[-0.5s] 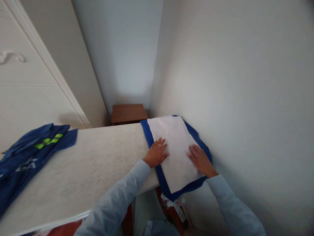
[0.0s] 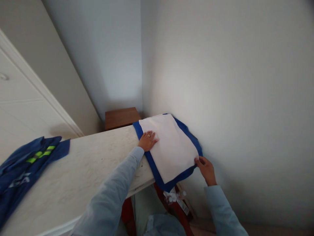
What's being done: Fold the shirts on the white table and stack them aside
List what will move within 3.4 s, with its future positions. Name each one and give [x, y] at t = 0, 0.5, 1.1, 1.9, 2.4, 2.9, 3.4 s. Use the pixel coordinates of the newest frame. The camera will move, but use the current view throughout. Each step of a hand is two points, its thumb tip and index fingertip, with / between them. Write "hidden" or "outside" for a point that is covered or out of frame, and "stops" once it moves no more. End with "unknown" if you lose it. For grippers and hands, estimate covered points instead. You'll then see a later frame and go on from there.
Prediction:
left hand: [156, 140]/[155, 134] [159, 147]/[158, 141] [91, 197]/[102, 203] outside outside outside outside
right hand: [196, 158]/[196, 158] [198, 164]/[196, 163] [135, 212]/[134, 214] outside outside outside outside

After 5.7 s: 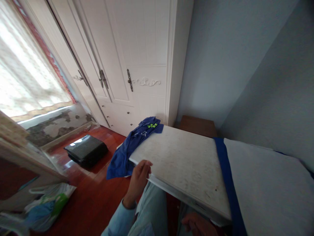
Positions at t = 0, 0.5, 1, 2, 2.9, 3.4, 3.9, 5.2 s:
blue work shirt with yellow reflective stripe: [132, 143] [136, 138] [150, 155] [171, 167] [183, 161] [212, 165] [171, 167] [162, 152]
left hand: [150, 162]/[152, 168] [134, 138]/[131, 135] [159, 152]/[159, 156] [174, 182]/[184, 161] [165, 161]/[163, 150] [165, 147]/[168, 143] [143, 131]/[139, 127] [157, 139]/[156, 132]

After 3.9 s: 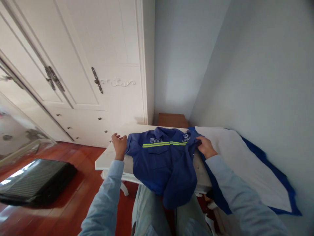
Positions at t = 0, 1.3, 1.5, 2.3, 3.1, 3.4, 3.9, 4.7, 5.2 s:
blue work shirt with yellow reflective stripe: [164, 161] [153, 150] [152, 150] [153, 157] [154, 148] [154, 148] [154, 148] [154, 148] [147, 149]
left hand: [126, 135]/[120, 132] [141, 141]/[139, 134] unknown
right hand: [196, 134]/[198, 135] [171, 177]/[158, 169] [180, 178]/[169, 176] [210, 207]/[202, 210] [163, 168]/[166, 155] [168, 155]/[170, 144] [183, 150]/[187, 148] [182, 140]/[182, 136] [186, 145]/[190, 145]

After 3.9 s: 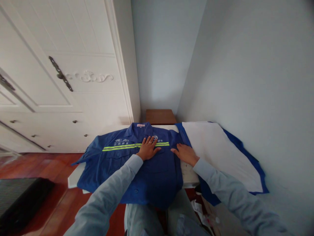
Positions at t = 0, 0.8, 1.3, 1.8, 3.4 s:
blue work shirt with yellow reflective stripe: [135, 163] [135, 163] [123, 168] [119, 184] [146, 171]
left hand: [160, 148]/[159, 139] [150, 148]/[148, 139] [151, 148]/[148, 139] [155, 151]/[152, 141] [169, 156]/[168, 154]
right hand: [172, 149]/[175, 146] [171, 138]/[171, 133] [174, 143]/[178, 142] [179, 139]/[181, 134] [170, 159]/[163, 151]

